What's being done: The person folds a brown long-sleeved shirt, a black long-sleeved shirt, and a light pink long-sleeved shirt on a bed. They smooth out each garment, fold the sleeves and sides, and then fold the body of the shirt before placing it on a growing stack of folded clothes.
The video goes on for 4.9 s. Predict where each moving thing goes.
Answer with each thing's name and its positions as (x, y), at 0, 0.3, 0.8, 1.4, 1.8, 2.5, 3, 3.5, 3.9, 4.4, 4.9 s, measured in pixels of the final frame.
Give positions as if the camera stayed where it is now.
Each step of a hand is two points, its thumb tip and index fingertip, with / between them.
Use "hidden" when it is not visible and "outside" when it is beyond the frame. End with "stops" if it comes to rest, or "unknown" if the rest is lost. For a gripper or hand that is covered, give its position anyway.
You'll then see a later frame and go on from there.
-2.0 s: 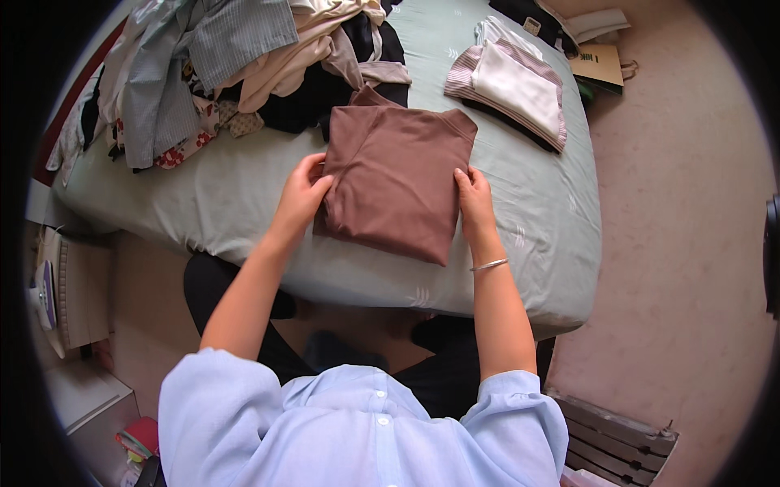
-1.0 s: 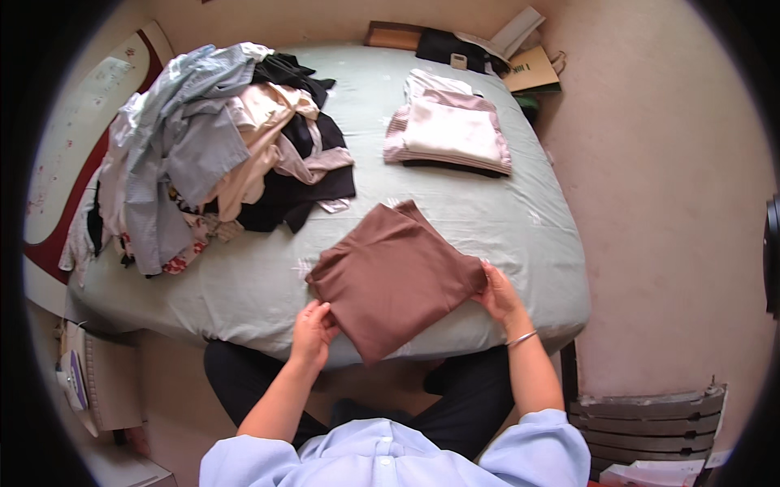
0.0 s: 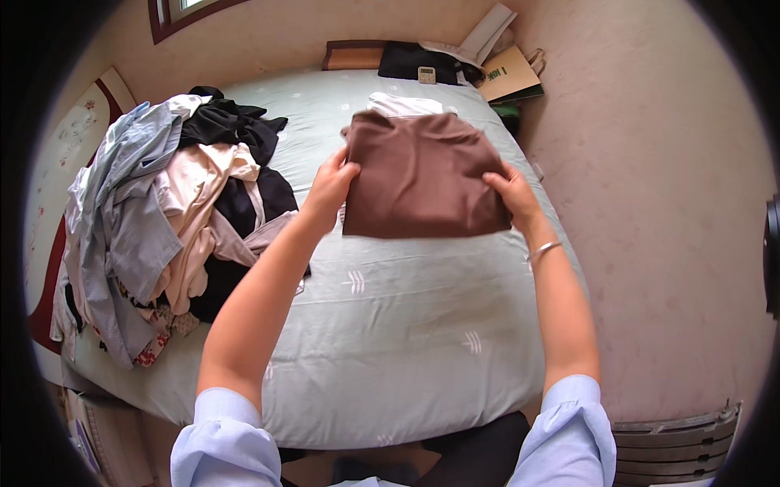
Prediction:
folded brown shirt: (424, 177) (431, 154) (422, 163) stops
black V-neck shirt: (229, 124) (229, 124) (229, 124) (229, 124) (229, 124) (229, 124) (229, 124) (229, 124) (214, 130) (227, 219) (272, 291)
left hand: (360, 169)/(364, 147) (382, 149)/(376, 142) (368, 161)/(362, 148) (413, 164)/(400, 142) (415, 165)/(399, 145) (381, 210)/(365, 187) (264, 236)/(258, 212) (208, 156)/(214, 149) (194, 176)/(205, 167) (206, 228)/(213, 219) (299, 364)/(293, 337)
right hand: (485, 177)/(479, 162) (484, 151)/(486, 147) (477, 163)/(484, 154) (426, 163)/(437, 146) (455, 169)/(463, 151) (482, 213)/(484, 198) (312, 217)/(313, 199) (231, 146)/(246, 125) (212, 156)/(220, 159) (301, 333)/(323, 335) (467, 383)/(475, 381)

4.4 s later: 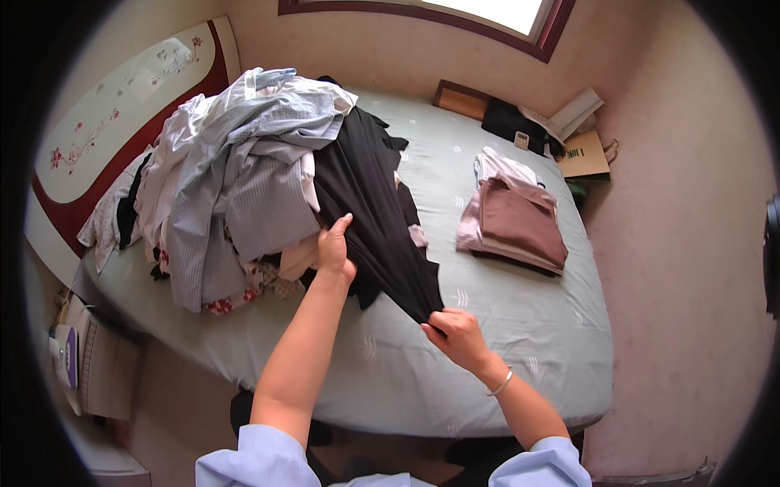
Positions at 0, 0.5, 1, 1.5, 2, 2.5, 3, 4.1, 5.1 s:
black V-neck shirt: (372, 213) (401, 284) (410, 341) (413, 347) (410, 363) (408, 341) (407, 353) (393, 324) (431, 338)
left hand: (346, 213)/(349, 207) (419, 350)/(410, 328) (432, 437)/(440, 421) (377, 390)/(384, 374) (322, 416)/(322, 418) (275, 403)/(276, 403) (277, 390)/(282, 384) (313, 339)/(311, 344) (295, 331)/(297, 329)
right hand: (423, 326)/(442, 332) (521, 396)/(528, 395) (484, 427)/(480, 412) (497, 430)/(490, 411) (480, 438)/(478, 435) (473, 417)/(479, 400) (487, 399)/(492, 399) (477, 351)/(476, 346) (584, 331)/(579, 325)

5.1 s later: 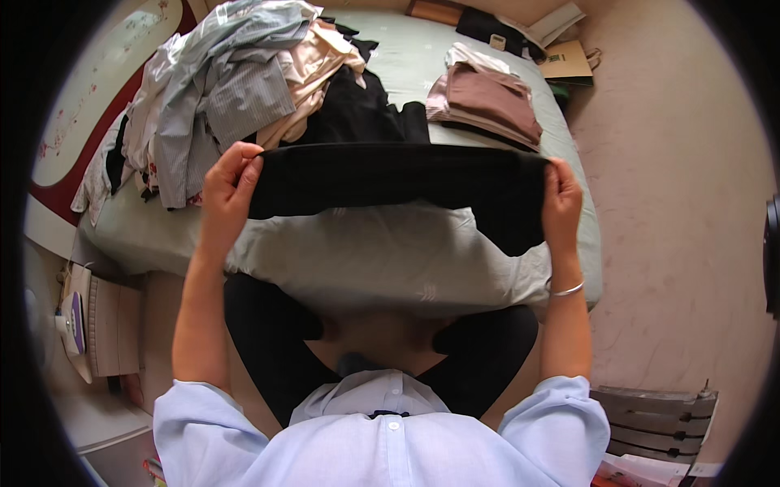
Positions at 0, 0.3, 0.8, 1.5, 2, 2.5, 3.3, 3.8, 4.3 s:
black V-neck shirt: (390, 168) (412, 138) (432, 145) (575, 41) (539, 112) (442, 184) (426, 209) (437, 211) (432, 214)
left hand: (259, 161)/(261, 160) (243, 143)/(244, 133) (270, 69)/(267, 66) unknown
right hand: (550, 164)/(544, 161) (618, 155)/(613, 148) (626, 150)/(622, 144) unknown

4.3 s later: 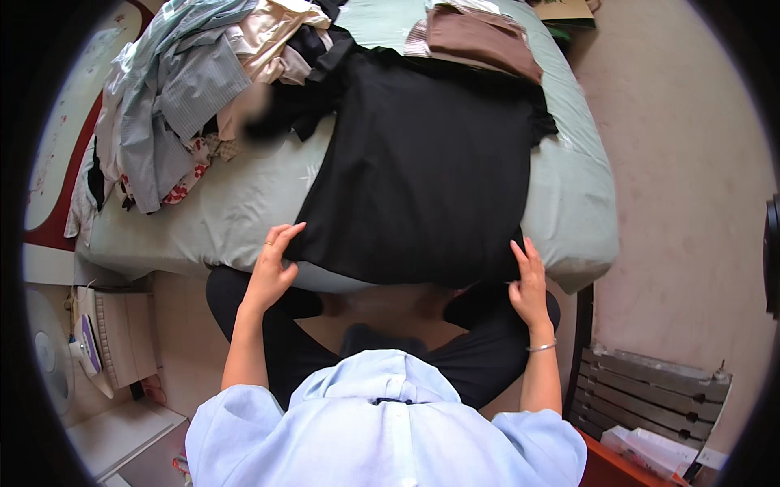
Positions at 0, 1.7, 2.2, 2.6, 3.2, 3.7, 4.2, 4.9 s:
black V-neck shirt: (420, 170) (435, 191) (436, 175) (436, 175) (436, 175) (436, 175) (436, 175) (424, 176)
left hand: (288, 263)/(303, 226) (259, 294)/(273, 291) (316, 257)/(326, 243) (399, 97)/(407, 84) (398, 32)/(386, 48) (443, 32)/(440, 31) (406, 21)/(402, 28) (382, 60)/(378, 62)
right hand: (522, 280)/(515, 242) (619, 271)/(611, 259) (575, 263)/(571, 246) (540, 125)/(546, 110) (548, 75)/(550, 84) (517, 48)/(523, 40) (534, 58)/(537, 62) (497, 74)/(500, 77)

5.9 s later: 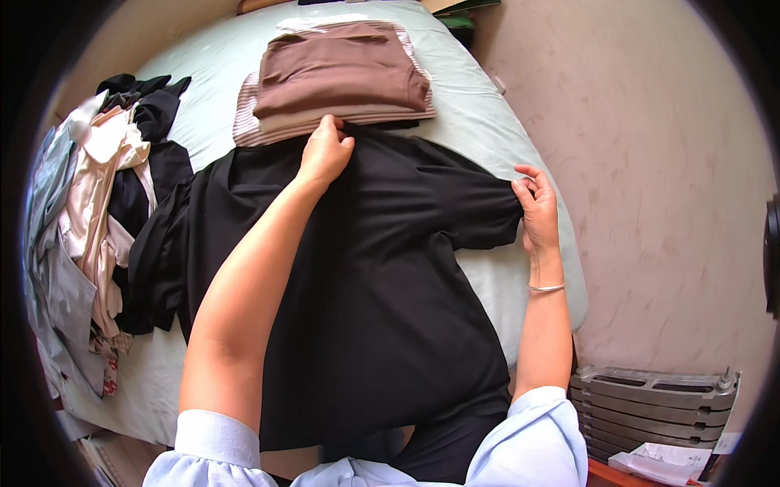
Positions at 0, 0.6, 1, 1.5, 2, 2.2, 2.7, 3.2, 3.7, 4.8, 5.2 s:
black V-neck shirt: (353, 286) (356, 292) (356, 289) (342, 303) (319, 285) (310, 286) (319, 280) (320, 269) (346, 284) (330, 254) (317, 257)
left hand: (352, 138)/(339, 125) (391, 132)/(393, 128) (399, 127)/(396, 116) (373, 200)/(385, 189) (392, 232)/(386, 209) (364, 204)/(375, 200) (408, 190)/(430, 190) (465, 184)/(474, 174) (385, 137)/(390, 126) (486, 227)/(487, 212) (445, 211)/(454, 197)
right hand: (503, 186)/(506, 169) (494, 212)/(493, 180) (517, 180)/(507, 184) (465, 211)/(466, 203) (444, 248)/(451, 241) (450, 244)/(456, 236) (441, 269)/(438, 233) (487, 211)/(494, 186) (494, 172)/(514, 169) (511, 175)/(525, 160) (507, 166)/(508, 142)

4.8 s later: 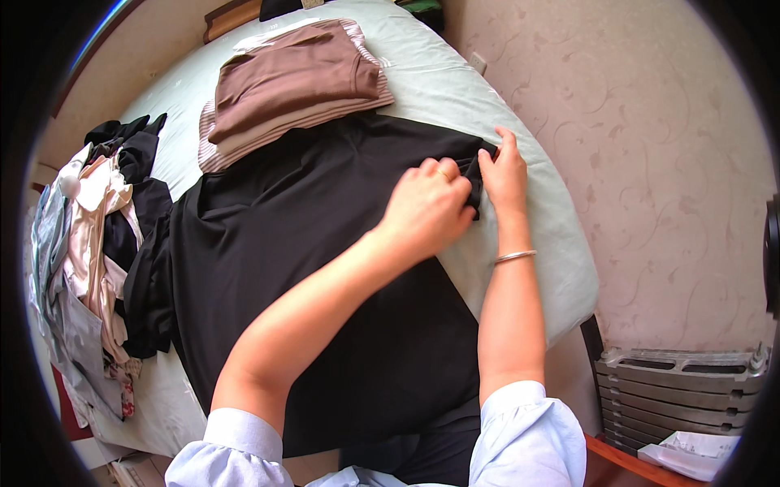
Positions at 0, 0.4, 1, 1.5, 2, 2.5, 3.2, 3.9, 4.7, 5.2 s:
black V-neck shirt: (317, 262) (297, 268) (317, 288) (320, 284) (325, 283) (284, 298) (248, 322) (229, 331) (212, 332) (251, 304)
left hand: (462, 211)/(462, 194) (405, 202)/(413, 183) (283, 152)/(283, 148) (307, 128)/(310, 136) (307, 117)/(307, 124) (188, 201)/(194, 194) (110, 260)/(118, 260) (124, 280)/(133, 275) (138, 267)/(143, 253) (200, 214)/(211, 206)
right hand: (490, 148)/(504, 130) (474, 138)/(470, 111) (366, 126)/(354, 118) (370, 130)/(349, 122) (361, 138)/(354, 122) (360, 141)/(350, 125) (204, 187)/(202, 171) (197, 193)/(186, 178) (185, 214)/(180, 202) (257, 204)/(248, 197)

